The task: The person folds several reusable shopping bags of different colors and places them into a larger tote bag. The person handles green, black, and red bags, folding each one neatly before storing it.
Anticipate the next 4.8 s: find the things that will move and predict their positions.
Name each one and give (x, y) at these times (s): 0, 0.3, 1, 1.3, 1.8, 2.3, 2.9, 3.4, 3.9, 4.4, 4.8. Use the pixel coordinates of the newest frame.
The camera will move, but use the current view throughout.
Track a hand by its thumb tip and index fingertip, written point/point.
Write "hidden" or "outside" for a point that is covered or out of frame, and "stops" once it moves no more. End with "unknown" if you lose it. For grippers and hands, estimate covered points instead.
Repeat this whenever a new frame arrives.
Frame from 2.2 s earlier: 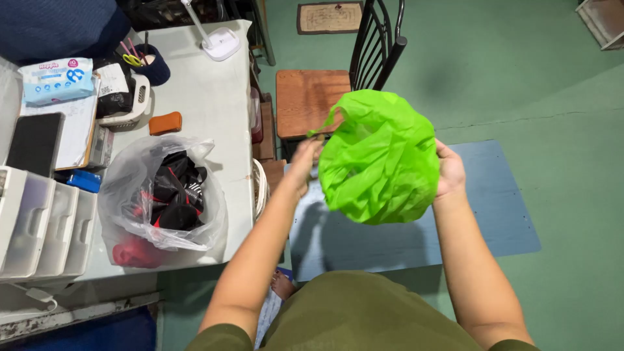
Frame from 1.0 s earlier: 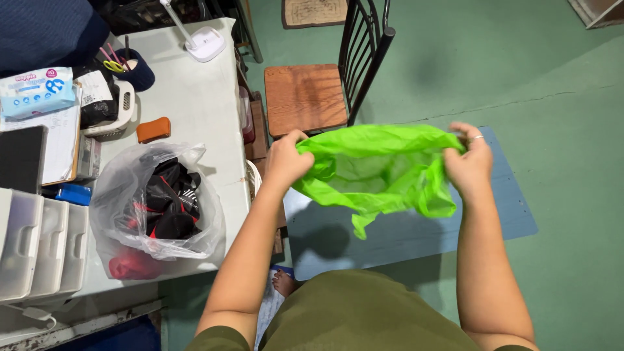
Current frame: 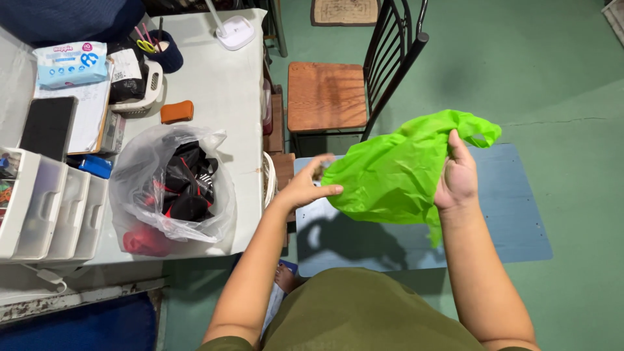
bright green shopping bag: (395, 174) (374, 140) (385, 181) (372, 190) (345, 187) (346, 186) (347, 179) (353, 184) (348, 189) (340, 185) (338, 194)
small candy wrapper: hidden hidden hidden hidden hidden hidden hidden hidden (354, 191) (352, 193) (372, 170)
left hand: (339, 190)/(335, 158) (288, 138)/(289, 131) (332, 165)/(324, 152) (327, 166)/(334, 161) (292, 136)/(285, 136) (294, 188)/(296, 179) (294, 153)/(310, 148) (315, 160)/(322, 150) (314, 158)/(329, 150) (300, 151)/(314, 143) (300, 162)/(312, 153)
right hand: (454, 131)/(421, 124) (489, 122)/(492, 124) (438, 104)/(410, 100) (390, 174)/(383, 169) (358, 199)/(356, 183) (373, 218)/(379, 174) (376, 211)/(380, 180) (380, 190)/(373, 178) (360, 192)/(359, 182) (363, 190)/(364, 191) (385, 166)/(386, 168)

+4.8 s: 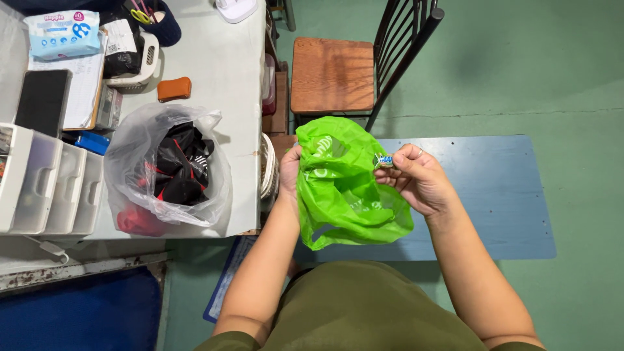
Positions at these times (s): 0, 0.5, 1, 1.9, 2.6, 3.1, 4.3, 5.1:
bright green shopping bag: (348, 183) (351, 193) (375, 212) (436, 288) (517, 313) (437, 275) (351, 207) (407, 167)
small candy wrapper: (385, 161) (382, 161) (419, 188) (437, 342) hidden hidden hidden hidden
left hand: (310, 149)/(322, 140) (312, 157)/(326, 149) (346, 167)/(368, 162) (464, 253)/(480, 265) (519, 268)/(543, 293) (456, 266)/(507, 234) (320, 160)/(327, 154) (312, 191)/(322, 180)
right hand: (399, 157)/(400, 160) (388, 157)/(386, 153) (431, 185)/(425, 184) (450, 346)/(451, 344) outside/(528, 330) (515, 272)/(511, 253) (403, 234)/(401, 221) (418, 135)/(389, 139)

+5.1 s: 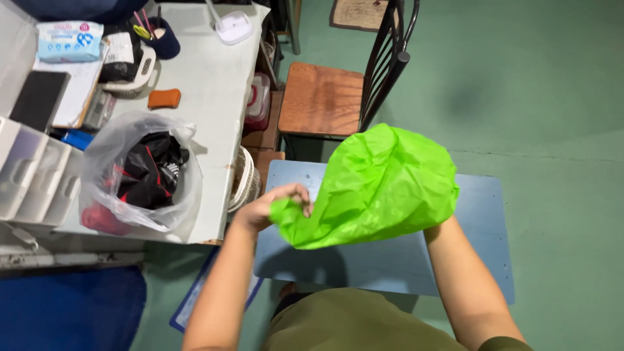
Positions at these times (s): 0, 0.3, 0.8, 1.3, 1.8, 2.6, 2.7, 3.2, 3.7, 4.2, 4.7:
bright green shopping bag: (380, 187) (357, 188) (350, 182) (337, 195) (343, 193) (347, 204) (349, 163) (351, 188) (341, 219) (337, 212) (330, 212)
left hand: (285, 205)/(296, 195) (265, 188)/(279, 156) (293, 156)/(297, 147) (292, 163)/(288, 135) (280, 148)/(286, 137) (302, 154)/(303, 147) (304, 125)/(304, 119) (312, 230)/(318, 224) (307, 256)/(298, 243) (301, 221)/(284, 201) (308, 262)/(300, 234)
right hand: (393, 157)/(367, 159) (376, 136)/(354, 138) (434, 144)/(419, 141) (389, 197)/(389, 157) (414, 151)/(403, 143) (401, 157)/(403, 147) (412, 134)/(417, 131) (385, 244)/(384, 236) (363, 264)/(365, 264) (351, 270)/(351, 254) (362, 254)/(358, 228)

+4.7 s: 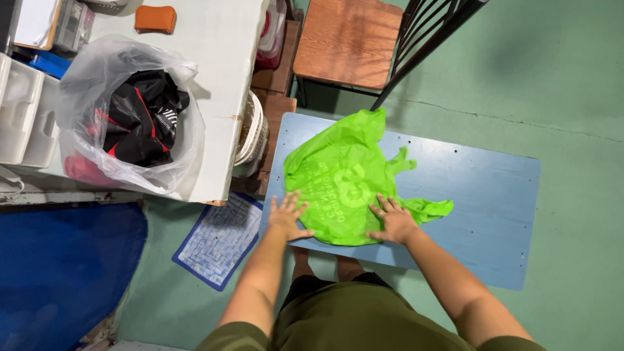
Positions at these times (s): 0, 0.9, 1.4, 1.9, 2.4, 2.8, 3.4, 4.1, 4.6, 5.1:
bright green shopping bag: (343, 183) (356, 191) (348, 187) (348, 182) (351, 182) (356, 178) (361, 179) (358, 180) (359, 184) (364, 188)
left hand: (313, 234)/(306, 202) (307, 185)/(301, 185) (289, 167)/(284, 174) (347, 206)/(363, 194) (311, 214)/(317, 188) (311, 181)/(307, 180) (314, 172)/(320, 162) (326, 189)/(313, 170) (313, 197)/(316, 175) (316, 186)/(316, 178)
right hand: (372, 233)/(372, 204) (396, 168)/(404, 161) (357, 215)/(359, 192) (359, 221)/(365, 192) (355, 216)/(371, 188) (366, 191)/(368, 190) (361, 207)/(357, 181) (382, 201)/(384, 183) (320, 193)/(320, 172) (378, 203)/(384, 179)

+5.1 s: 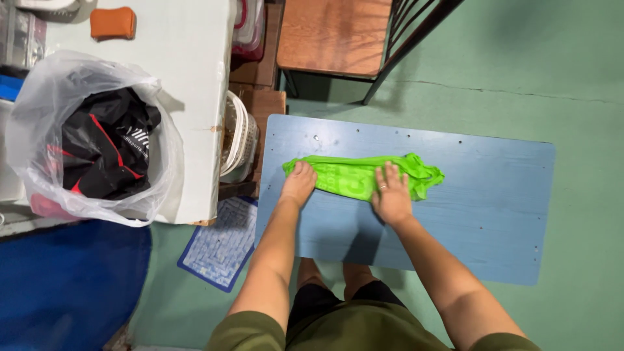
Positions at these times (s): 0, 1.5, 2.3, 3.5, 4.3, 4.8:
bright green shopping bag: (359, 177) (346, 161) (356, 163) (338, 190) (301, 210) (257, 204)
large translucent plastic bag: (94, 139) (94, 139) (94, 139) (94, 139) (94, 139) (107, 162)
left hand: (308, 179)/(307, 171) (336, 193)/(329, 195) (326, 185)/(326, 176) (320, 174)/(344, 177) (300, 198)/(302, 191) (183, 207)/(135, 188)
right hand: (374, 192)/(378, 166) (345, 207)/(344, 197) (348, 187)/(354, 177) (344, 199)/(335, 189) (303, 207)/(294, 204) (260, 206)/(263, 197)

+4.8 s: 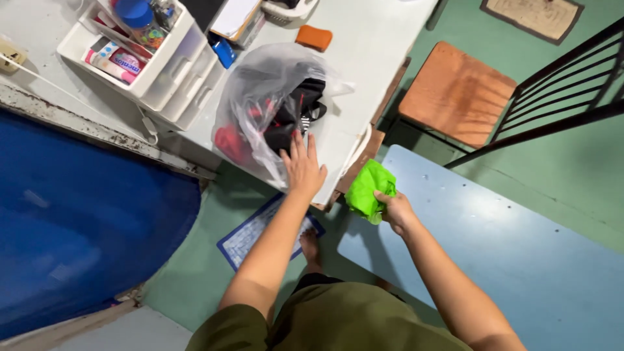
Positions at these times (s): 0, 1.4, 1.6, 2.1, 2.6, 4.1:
bright green shopping bag: (371, 190) (314, 160) (323, 166) (315, 146) (310, 163) (314, 159)
black bag with red stripes: (293, 115) (307, 126) (315, 130) (390, 137) (496, 152) (424, 182)
left hand: (326, 164)/(308, 134) (330, 187)/(324, 171) (324, 185)/(327, 170) (324, 179)/(324, 167) (349, 178)/(347, 175) (401, 173)/(399, 172)
right hand: (377, 192)/(375, 188) (305, 129)/(314, 121) (318, 132)/(317, 132) (421, 102)/(411, 91) (564, 160)/(550, 156) (494, 212)/(489, 206)

